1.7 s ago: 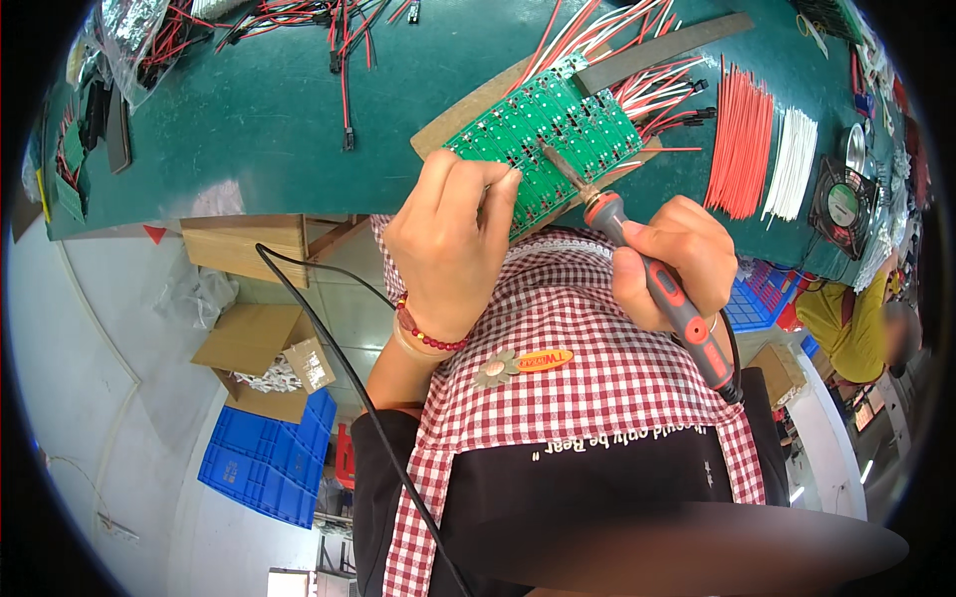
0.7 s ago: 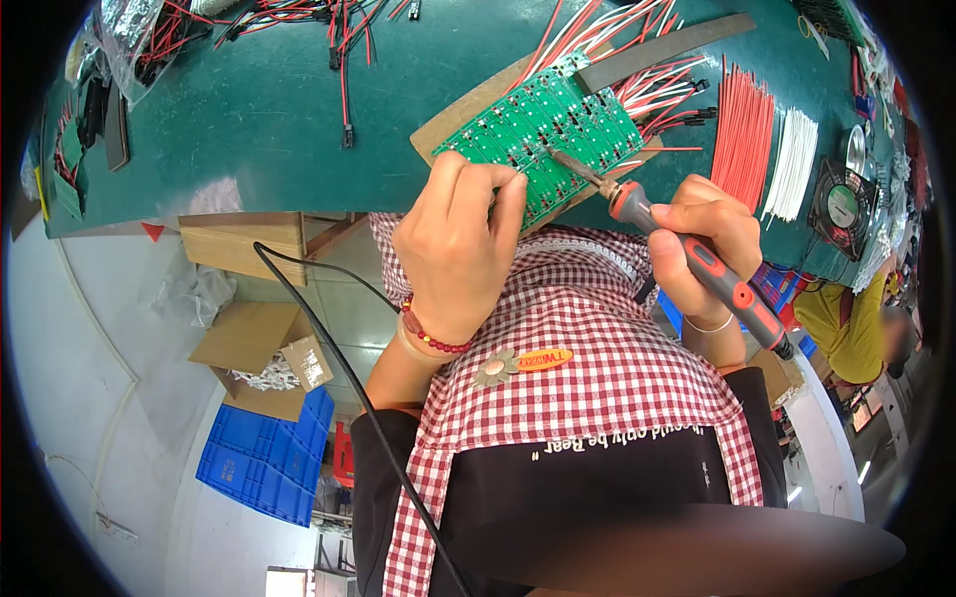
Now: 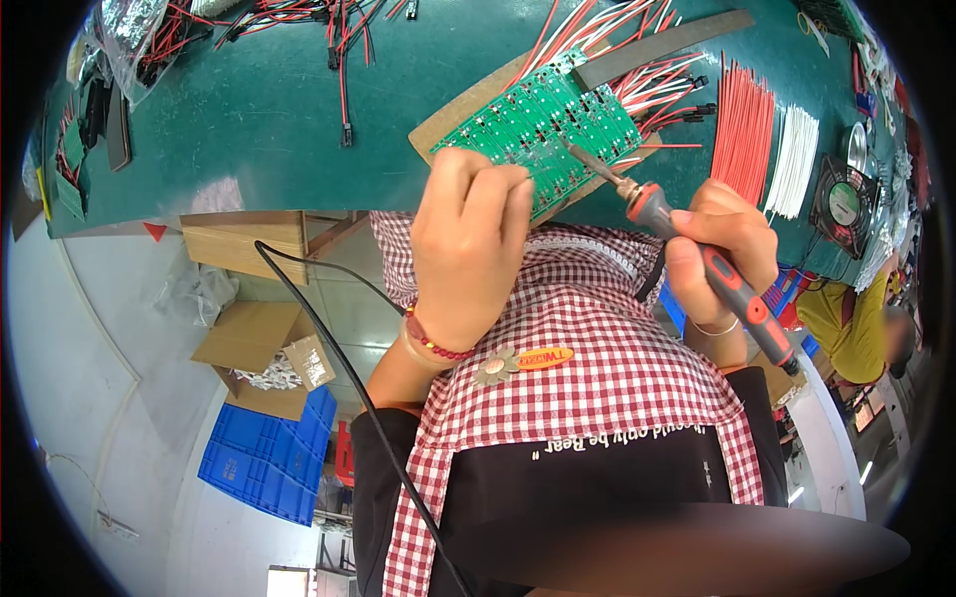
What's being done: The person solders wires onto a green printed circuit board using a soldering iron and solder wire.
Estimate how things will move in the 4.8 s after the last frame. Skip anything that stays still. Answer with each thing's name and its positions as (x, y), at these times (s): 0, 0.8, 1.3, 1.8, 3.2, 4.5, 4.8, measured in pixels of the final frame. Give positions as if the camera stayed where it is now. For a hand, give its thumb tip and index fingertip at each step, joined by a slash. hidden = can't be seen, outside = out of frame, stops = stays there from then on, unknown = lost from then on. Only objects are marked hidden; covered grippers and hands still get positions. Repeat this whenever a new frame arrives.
gray and red soldering iron: (692, 248) (678, 243) (679, 249) (662, 249) (656, 251) (631, 264) (613, 278)
thin silver solder wire: (533, 173) (527, 161) (537, 163) (509, 172) (518, 178) (499, 178) (505, 177)
left hand: (515, 182)/(515, 179) (518, 170)/(507, 180) (527, 176)/(516, 186) (493, 195)/(481, 196) (501, 193)/(498, 196) (484, 185)/(475, 189) (487, 183)/(485, 182)
right hand: (661, 244)/(673, 225) (655, 233)/(663, 215) (657, 241)/(666, 219) (639, 243)/(651, 218) (635, 247)/(645, 226) (604, 254)/(614, 236) (595, 264)/(609, 254)

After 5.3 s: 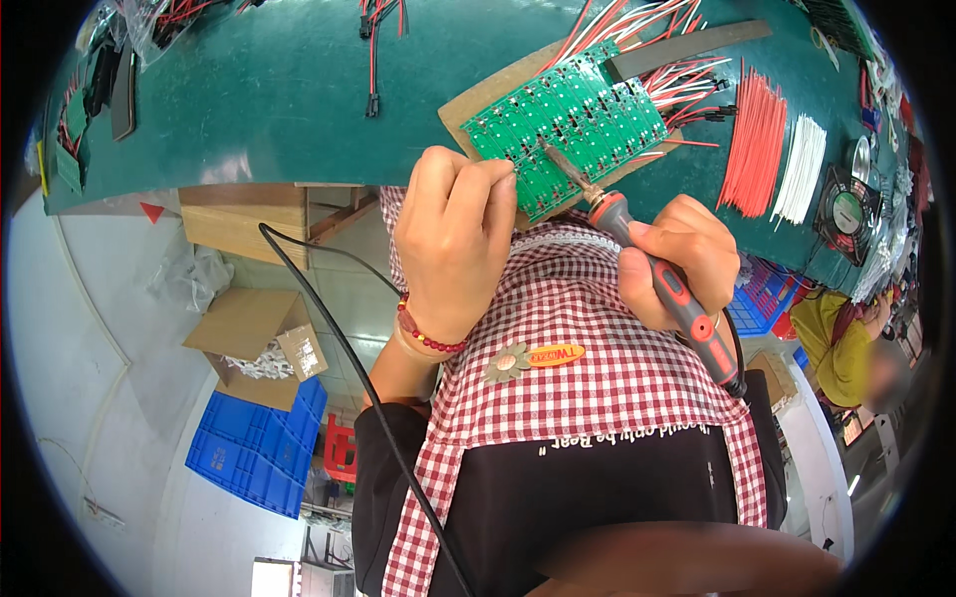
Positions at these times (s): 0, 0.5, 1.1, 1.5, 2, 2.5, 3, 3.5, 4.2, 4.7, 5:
gray and red soldering iron: (648, 260) (664, 252) (665, 250) (679, 259) (666, 248) (652, 249) (639, 259) (626, 271) (649, 265) (654, 263) (670, 267)
thin silver solder wire: (517, 161) (527, 173) (533, 168) (534, 173) (527, 161) (503, 170) (507, 169) (511, 168) (520, 179) stops
left hand: (498, 177)/(499, 169) (509, 183)/(504, 185) (515, 177)/(509, 179) (513, 180)/(514, 177) (503, 176)/(507, 168) (494, 174)/(478, 184) (497, 175)/(481, 185) (503, 172)/(490, 179) (501, 187)/(496, 188) (508, 187)/(504, 187) (507, 190)/(506, 183)
right hand: (622, 247)/(634, 232) (642, 248)/(656, 226) (641, 247)/(652, 225) (656, 255)/(667, 234) (645, 244)/(652, 220) (631, 245)/(644, 223) (611, 251)/(628, 234) (601, 258)/(618, 241) (623, 255)/(641, 237) (632, 256)/(643, 238) (645, 260)/(656, 240)

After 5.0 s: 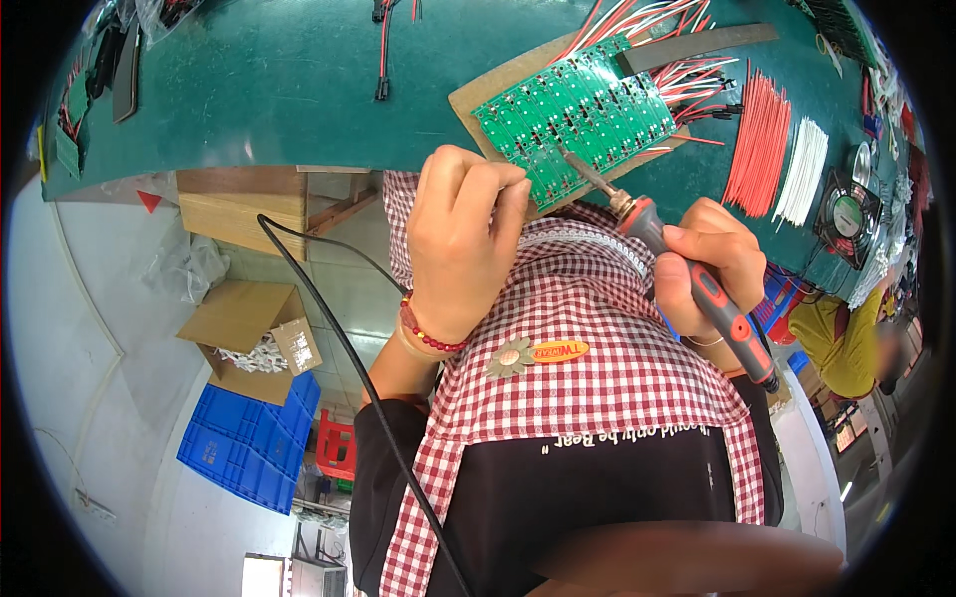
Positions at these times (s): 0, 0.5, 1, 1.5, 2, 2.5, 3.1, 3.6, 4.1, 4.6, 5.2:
gray and red soldering iron: (677, 263) (675, 265) (639, 254) (623, 271) (645, 267) (656, 264) (666, 264) (666, 287) (655, 291) (679, 290) (667, 284)
thin silver solder wire: (527, 176) (523, 179) (504, 171) (507, 169) (512, 178) (524, 177) (521, 185) (536, 205) (547, 193) (543, 214) (567, 186)
left hand: (511, 181)/(511, 174) (508, 181)/(503, 177) (499, 174)/(482, 179) (501, 170)/(493, 170) (500, 185)/(493, 186) (517, 184)/(506, 185) (507, 195)/(501, 190) (515, 216)/(509, 219) (530, 203)/(524, 203) (514, 219)/(517, 217) (554, 193)/(542, 194)
right hand: (651, 255)/(663, 235) (653, 257)/(665, 238) (611, 246)/(628, 226) (600, 262)/(620, 245) (620, 257)/(638, 241) (629, 254)/(644, 233) (647, 257)/(661, 238) (651, 282)/(668, 266) (636, 285)/(653, 273) (659, 284)/(680, 276) (647, 273)/(668, 262)

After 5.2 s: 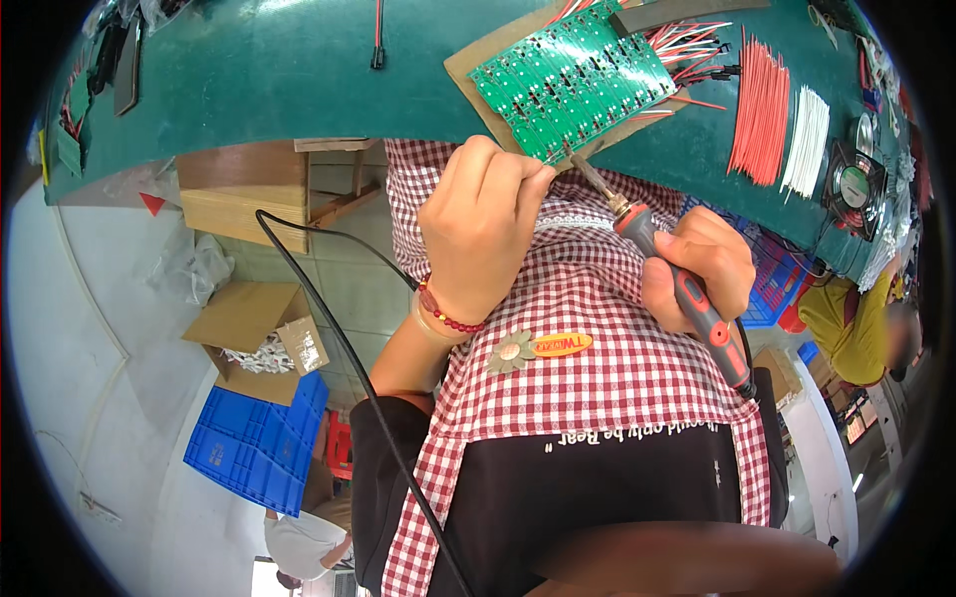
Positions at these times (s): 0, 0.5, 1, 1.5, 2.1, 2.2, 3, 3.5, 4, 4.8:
gray and red soldering iron: (665, 266) (695, 258) (678, 261) (688, 261) (679, 259) (695, 260) (694, 255) (715, 244) (706, 242) (717, 237)
thin silver solder wire: (554, 166) (522, 154) (560, 159) (551, 147) (558, 154) (553, 154) (583, 143) (590, 140) (603, 132) (602, 123)
left hand: (541, 173)/(527, 174) (507, 176)/(505, 170) (548, 166)/(529, 166) (533, 159)/(533, 153) (538, 165)/(533, 160) (534, 160)/(526, 161) (567, 146)/(566, 142) (569, 146)/(560, 140) (582, 136)/(580, 135) (576, 132)/(588, 101)
right hand: (643, 255)/(663, 241) (674, 253)/(696, 240) (657, 251)/(676, 236) (665, 253)/(687, 239) (661, 248)/(679, 234) (673, 247)/(693, 233) (673, 242)/(691, 227) (698, 229)/(715, 216) (688, 234)/(705, 215) (693, 224)/(710, 207)

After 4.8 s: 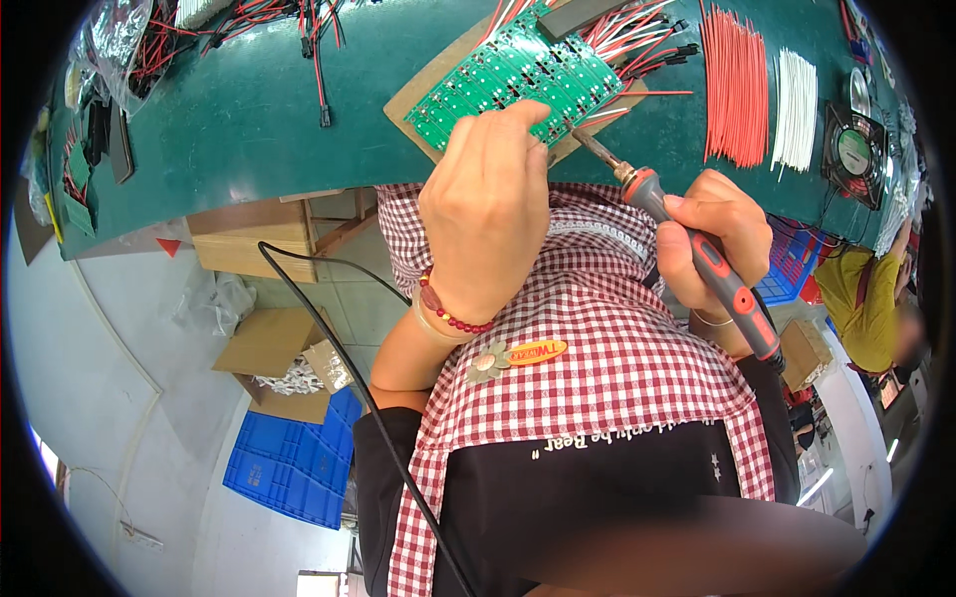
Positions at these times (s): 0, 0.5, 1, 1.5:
gray and red soldering iron: (684, 234) (683, 239) (638, 211) (740, 181)
thin silver solder wire: (553, 136) (558, 138) (594, 238) (498, 240)
left hand: (530, 149)/(534, 118) (533, 150)/(537, 118) (580, 252)/(569, 217) (473, 236)/(459, 237)
right hand: (659, 224)/(672, 205) (664, 230)/(680, 209) (598, 244)/(616, 239) (690, 211)/(729, 198)

